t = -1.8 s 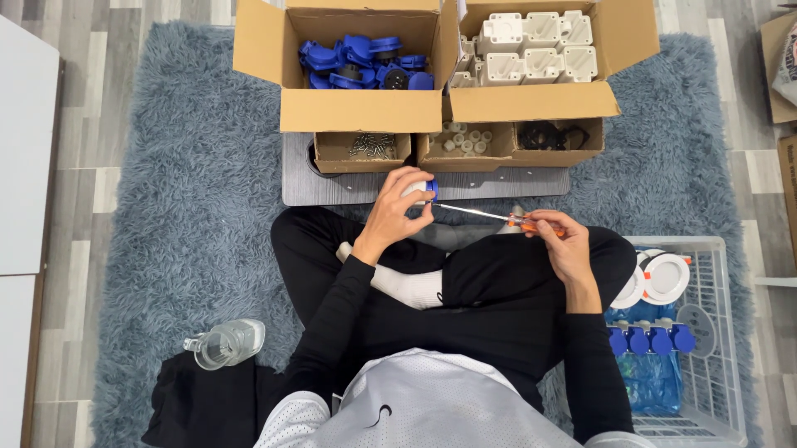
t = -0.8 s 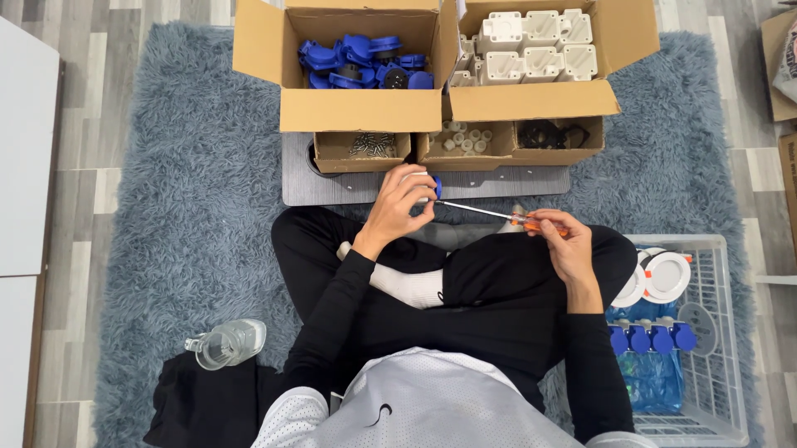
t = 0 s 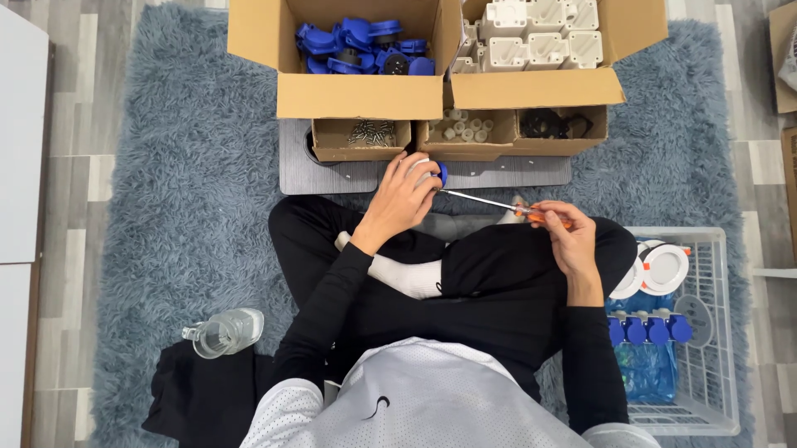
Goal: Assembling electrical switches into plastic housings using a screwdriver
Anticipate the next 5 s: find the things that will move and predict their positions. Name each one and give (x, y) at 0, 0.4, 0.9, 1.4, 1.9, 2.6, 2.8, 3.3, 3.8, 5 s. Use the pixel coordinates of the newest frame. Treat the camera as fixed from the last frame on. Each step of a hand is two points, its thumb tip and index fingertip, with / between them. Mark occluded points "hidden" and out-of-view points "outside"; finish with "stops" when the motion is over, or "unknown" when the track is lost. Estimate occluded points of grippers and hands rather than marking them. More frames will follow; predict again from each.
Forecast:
left hand: (434, 187)/(437, 184) (440, 191)/(433, 188) (443, 195)/(438, 189) (374, 139)/(378, 140) (438, 196)/(440, 163) (428, 193)/(437, 169) (428, 195)/(436, 178) (429, 197)/(435, 187) (436, 196)/(435, 187) (437, 196)/(438, 187)

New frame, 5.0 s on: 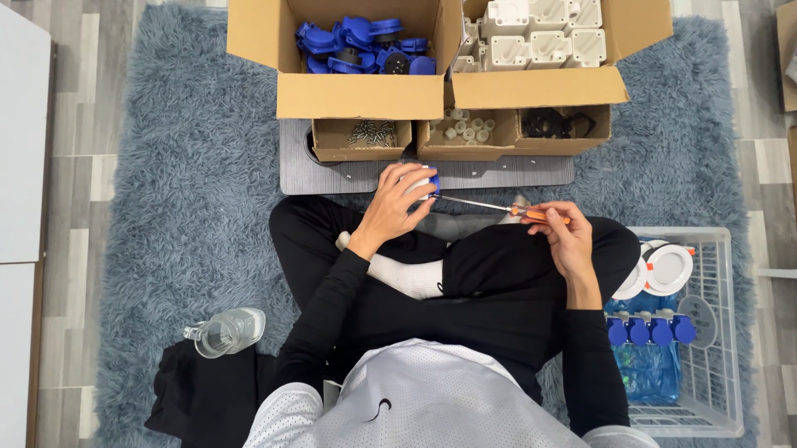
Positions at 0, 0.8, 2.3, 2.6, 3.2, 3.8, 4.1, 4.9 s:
orange-handled screwdriver: (506, 209) (505, 211) (505, 211) (506, 214) (506, 213) (508, 215) (500, 231) (431, 327)
left hand: (437, 198)/(438, 188) (435, 197)/(438, 190) (430, 200)/(437, 192) (433, 199)/(436, 191) (436, 196)/(437, 187) (431, 194)/(434, 191) (395, 165)/(397, 163) (436, 204)/(446, 181)
right hand: (552, 209)/(544, 204) (540, 211)/(534, 206) (537, 215)/(536, 203) (544, 209)/(534, 208) (551, 211)/(539, 210) (553, 212)/(539, 211) (543, 224)/(531, 224) (457, 326)/(449, 318)

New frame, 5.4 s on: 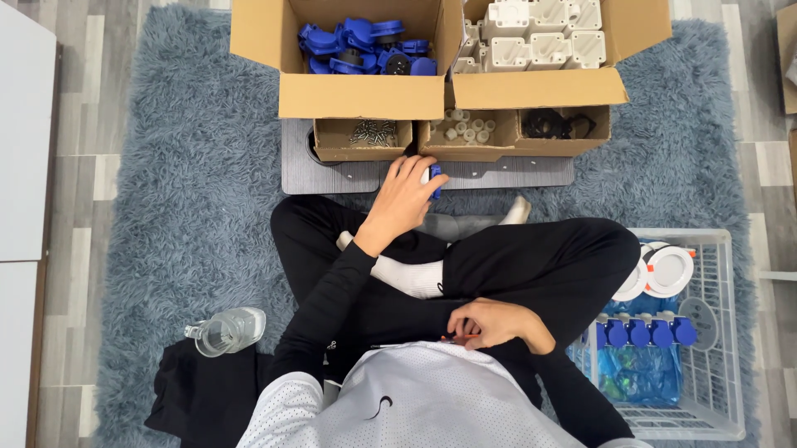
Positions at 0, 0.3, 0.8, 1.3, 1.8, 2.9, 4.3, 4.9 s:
orange-handled screwdriver: (438, 339) (436, 341) (436, 341) (436, 341) (436, 341) (436, 341) (445, 320) (458, 262)
blue socket with flip lid: (435, 180) (435, 182) (416, 182) (420, 209) (438, 249) (406, 239) (381, 233) (379, 234)
black rubber gasket: hidden hidden hidden hidden (448, 246) (579, 139) hidden hidden
left hand: (426, 202)/(443, 177) (433, 203)/(441, 180) (422, 202)/(428, 174) (440, 230)/(428, 203) (454, 270)/(440, 243) (423, 253)/(402, 231) (371, 227)/(384, 217) (362, 221)/(382, 222)
right hand: (470, 348)/(453, 333) (463, 340)/(458, 328) (458, 322)/(452, 311) (465, 271)/(460, 261) (454, 241)/(446, 229) (592, 143)/(587, 138) (465, 321)/(465, 323) (484, 278)/(475, 260)

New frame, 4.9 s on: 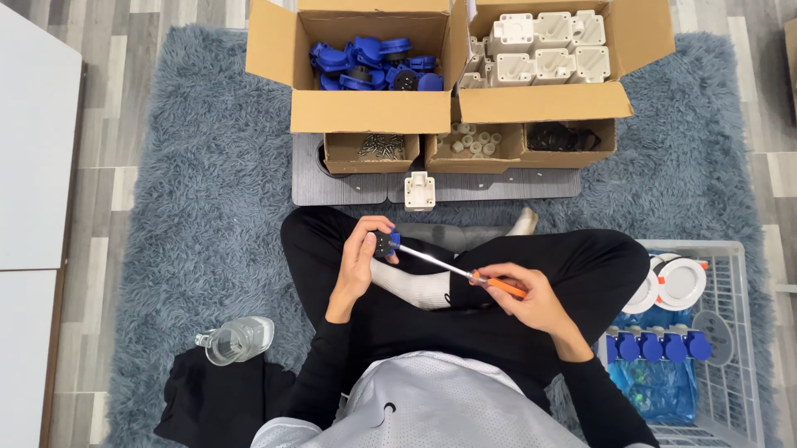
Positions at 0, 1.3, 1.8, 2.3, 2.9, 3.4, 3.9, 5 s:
orange-handled screwdriver: (464, 273) (464, 273) (455, 283) (455, 278) (447, 287) stops
left hand: (370, 232)/(389, 233) (400, 238)/(398, 239) (397, 238)/(398, 248) (395, 234)/(397, 251) (393, 234)/(394, 251) stops
right hand: (490, 288)/(481, 270) (479, 293)/(477, 273) (475, 293)/(464, 288) (468, 293)/(464, 276) (464, 297)/(455, 289) (463, 299)/(458, 285) stops

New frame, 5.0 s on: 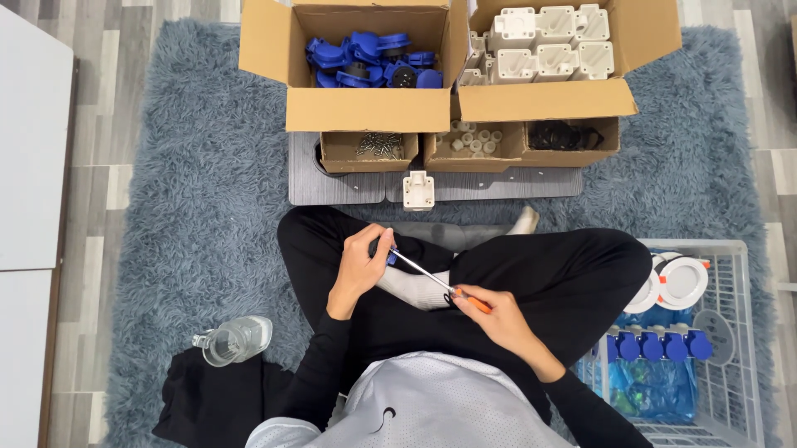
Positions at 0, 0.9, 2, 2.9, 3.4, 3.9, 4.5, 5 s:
orange-handled screwdriver: (446, 285) (448, 286) (439, 291) (439, 290) (438, 292) (438, 293) (431, 300) (431, 303)
right hand: (459, 304)/(455, 289) (460, 302)/(455, 287) (450, 308)/(446, 291) (450, 306)/(445, 292) (453, 309)/(445, 295) (451, 312)/(450, 292) (448, 310)/(435, 317) (449, 308)/(432, 323)

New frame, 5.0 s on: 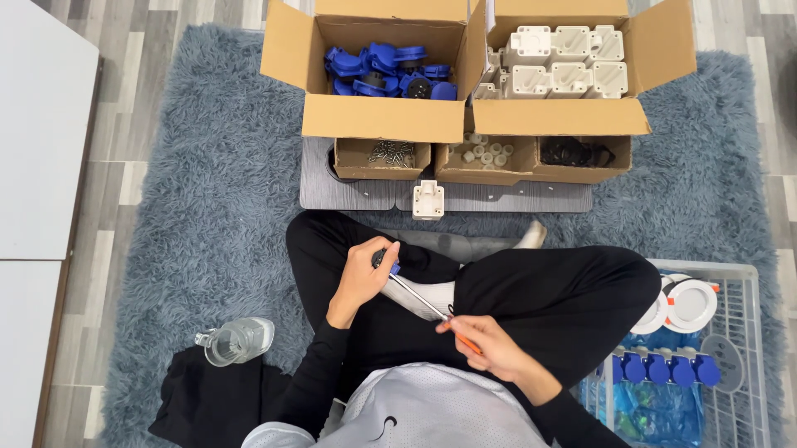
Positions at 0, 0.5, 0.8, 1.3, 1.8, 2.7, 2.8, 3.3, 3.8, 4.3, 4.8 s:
orange-handled screwdriver: (438, 312) (439, 309) (439, 304) (430, 347) (442, 364) stops
blue socket with flip lid: (385, 260) (384, 257) (382, 257) (364, 249) (413, 264) (442, 292) (442, 292) (438, 299) (441, 296) (445, 287) (447, 284)
left hand: (398, 248)/(395, 260) (396, 245)/(393, 258) (395, 246)/(392, 256) (383, 246)/(375, 243) (431, 276)/(427, 254) (447, 272)/(458, 285) (444, 272)/(456, 286) (430, 267)/(445, 296) (436, 265)/(447, 270) (442, 273)/(457, 266) (447, 284)/(455, 267)
right hand: (455, 318)/(437, 333) (454, 314)/(438, 331) (449, 320)/(444, 310) (450, 359)/(445, 349) (449, 351)/(453, 351) (432, 299)/(444, 269) (430, 303)/(446, 270) (464, 306)/(457, 279) (432, 313)/(450, 283) (438, 298)/(454, 270) (435, 302)/(455, 266)

